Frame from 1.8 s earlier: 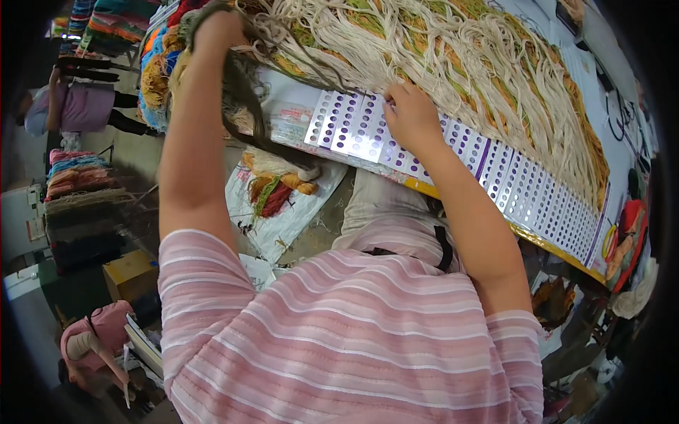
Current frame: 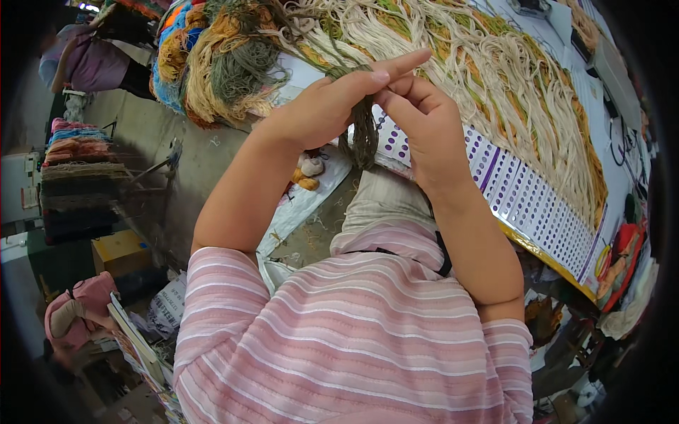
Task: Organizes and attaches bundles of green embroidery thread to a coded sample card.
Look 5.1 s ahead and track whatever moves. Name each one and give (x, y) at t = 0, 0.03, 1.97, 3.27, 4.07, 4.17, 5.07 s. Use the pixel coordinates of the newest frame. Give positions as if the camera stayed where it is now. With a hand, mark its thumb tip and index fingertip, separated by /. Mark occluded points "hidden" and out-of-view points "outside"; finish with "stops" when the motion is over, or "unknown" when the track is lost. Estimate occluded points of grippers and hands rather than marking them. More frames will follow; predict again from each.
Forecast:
olive green thread bundle: (363, 122) (364, 122) (196, 141) (345, 129) (351, 113) (346, 111) (271, 83)
single green thread strand: hidden hidden hidden (405, 102) (399, 96) (400, 94) (350, 61)
left hand: (385, 73)/(420, 63) (386, 75)/(420, 64) (120, 108)/(120, 92) (368, 63)/(372, 69) (378, 74)/(372, 58) (370, 61)/(361, 50) outside

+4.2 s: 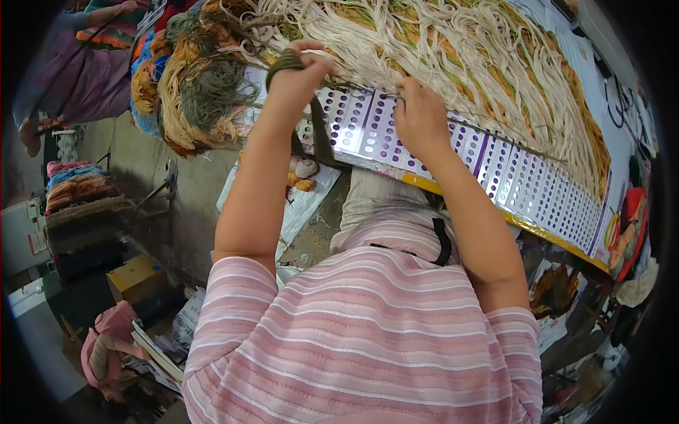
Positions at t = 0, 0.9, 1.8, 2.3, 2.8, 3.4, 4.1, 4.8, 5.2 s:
olive green thread bundle: (317, 119) (240, 101) (343, 140) (320, 93) (199, 169) (302, 116) (352, 136) (349, 143) (355, 132)
single green thread strand: (371, 90) (317, 62) hidden hidden hidden hidden hidden hidden hidden
single green thread strand: hidden hidden (380, 110) (385, 128) (457, 150) (498, 166) (502, 168) (492, 143) (498, 150)
left hand: (332, 61)/(322, 51) (215, 11)/(223, 1) (359, 85)/(405, 84) (369, 101)/(405, 107) (114, 169)/(115, 152) (386, 101)/(387, 102) (393, 100)/(391, 104) (376, 78)/(396, 77) (397, 94)/(400, 98)
right hand: (403, 101)/(402, 88) (400, 103)/(397, 87) (399, 123)/(391, 122) (403, 143)/(394, 139) (639, 236)/(640, 225) (409, 99)/(408, 101) (404, 108)/(402, 104) (420, 99)/(423, 95) (419, 100)/(421, 94)

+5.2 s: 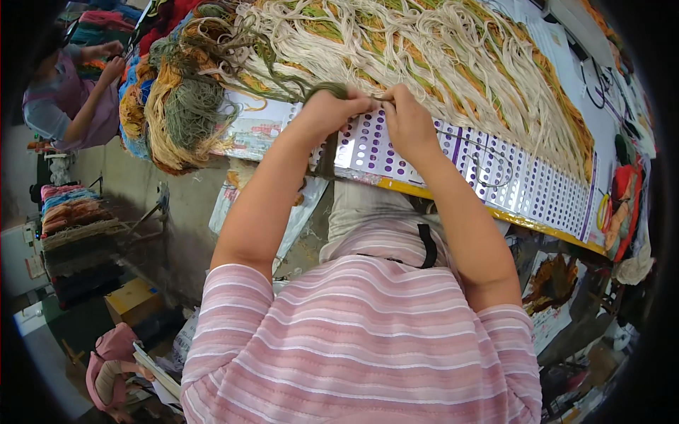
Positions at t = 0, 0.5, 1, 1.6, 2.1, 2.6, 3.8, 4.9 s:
olive green thread bundle: (330, 143) (216, 101) (341, 130) (339, 147) (249, 160) (190, 176) (315, 150) (254, 121)
single green thread strand: (472, 145) (299, 71) hidden hidden hidden hidden hidden hidden
single green thread strand: hidden hidden hidden (354, 99) (433, 160) hidden (374, 109) (320, 69)
left hand: (367, 103)/(371, 106) (196, 30)/(196, 32) (350, 79)/(400, 60) (346, 100)/(401, 78) (172, 126)/(170, 132) (128, 153)/(135, 143) (333, 81)/(338, 85) (264, 35)/(260, 30)
right hand: (389, 106)/(390, 100) (380, 113)/(383, 105) (362, 107)/(353, 101) (357, 120)/(349, 117) (545, 164)/(547, 167) (626, 192)/(622, 174) (402, 121)/(401, 119) (399, 118)/(398, 110)

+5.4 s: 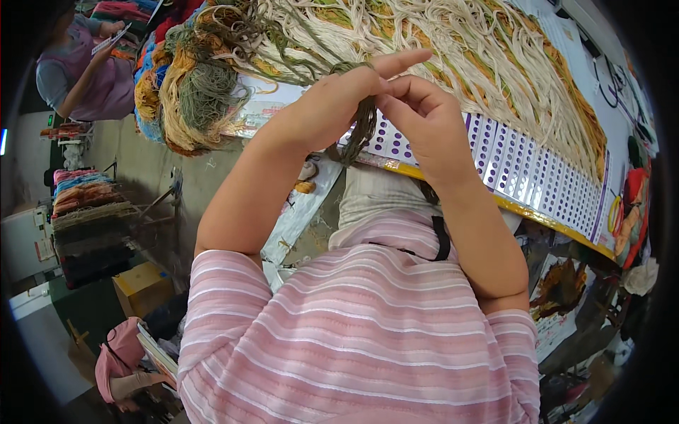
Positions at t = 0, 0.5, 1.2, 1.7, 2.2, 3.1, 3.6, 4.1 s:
olive green thread bundle: (363, 122) (344, 126) (270, 130) (281, 133) (337, 98) (351, 137) (295, 108) (342, 89)
single green thread strand: hidden (375, 93) (441, 147) (322, 111) (511, 142) (506, 158) (368, 74) hidden
left hand: (381, 82)/(421, 67) (355, 77)/(397, 84) (196, 95)/(208, 85) (261, 72)/(277, 62) (398, 104)/(401, 105) (376, 75)/(394, 76) (303, 39)/(301, 40) (360, 39)/(369, 21)
right hand: (382, 100)/(374, 96) (392, 103)/(384, 105) (594, 146)/(588, 138) (572, 128)/(566, 121) (414, 105)/(415, 105) (424, 104)/(428, 100) (424, 106)/(423, 95) (410, 99)/(410, 88)

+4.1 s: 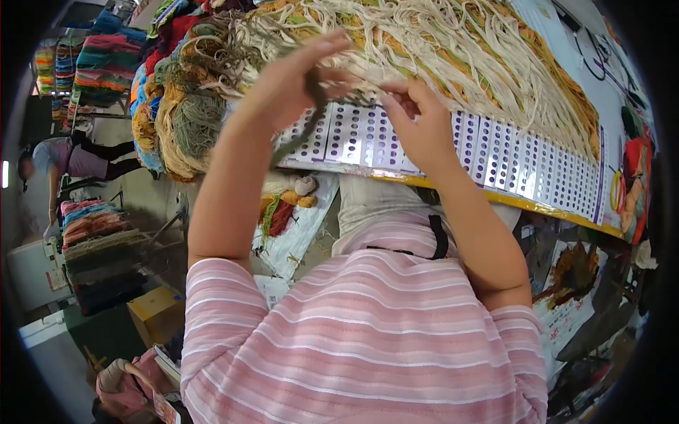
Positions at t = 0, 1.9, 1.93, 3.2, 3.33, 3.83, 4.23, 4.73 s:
olive green thread bundle: (316, 106) (222, 180) (215, 185) (332, 153) (333, 151) (350, 157) (284, 131) (342, 114)
single green thread strand: hidden hidden hidden (394, 108) (394, 107) (400, 102) (348, 88) hidden
left hand: (324, 56)/(334, 36) (140, 169)/(142, 154) (148, 156)/(154, 137) (345, 82)/(344, 87) (341, 80)/(344, 85) (392, 105)/(405, 97) (274, 55)/(276, 58) (350, 54)/(364, 51)
right hand: (384, 105)/(383, 95) (650, 203)/(648, 204) (651, 190)/(648, 189) (413, 116)/(412, 110) (413, 117)/(416, 114) (409, 104)/(412, 101) (414, 113)/(412, 105) (398, 110)/(397, 101)

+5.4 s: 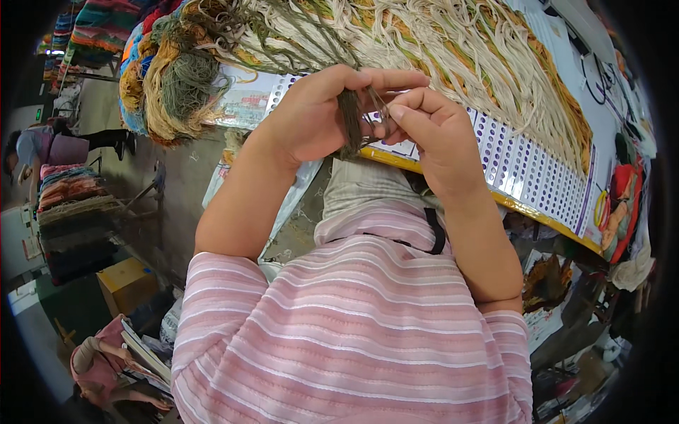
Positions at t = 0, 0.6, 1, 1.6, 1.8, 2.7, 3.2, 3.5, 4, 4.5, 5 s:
olive green thread bundle: (349, 114) (338, 91) (335, 85) (336, 83) (336, 82) (218, 153) (263, 116) (338, 90) (348, 74) (350, 137) (281, 95)
single green thread strand: (379, 104) (374, 107) (374, 107) (377, 102) (384, 99) (410, 92) (418, 90) (522, 152) (510, 151) (503, 152) (363, 60)
left hand: (364, 73)/(418, 82) (380, 114)/(409, 87) (367, 118)/(413, 87) (369, 119)/(411, 80) (363, 116)/(412, 79) (129, 138)/(130, 122) (356, 80)/(367, 76) (400, 97)/(402, 95) (393, 80)/(393, 86) (392, 73)/(408, 72) (281, 17)/(278, 18)
right hand: (397, 109)/(388, 111) (392, 127)/(383, 125) (393, 125)/(387, 123) (394, 125)/(391, 121) (400, 119)/(397, 117) (632, 263)/(632, 256) (471, 89)/(466, 89) (419, 94)/(419, 96) (422, 104)/(419, 95) (427, 94)/(429, 90) (425, 100)/(424, 93)

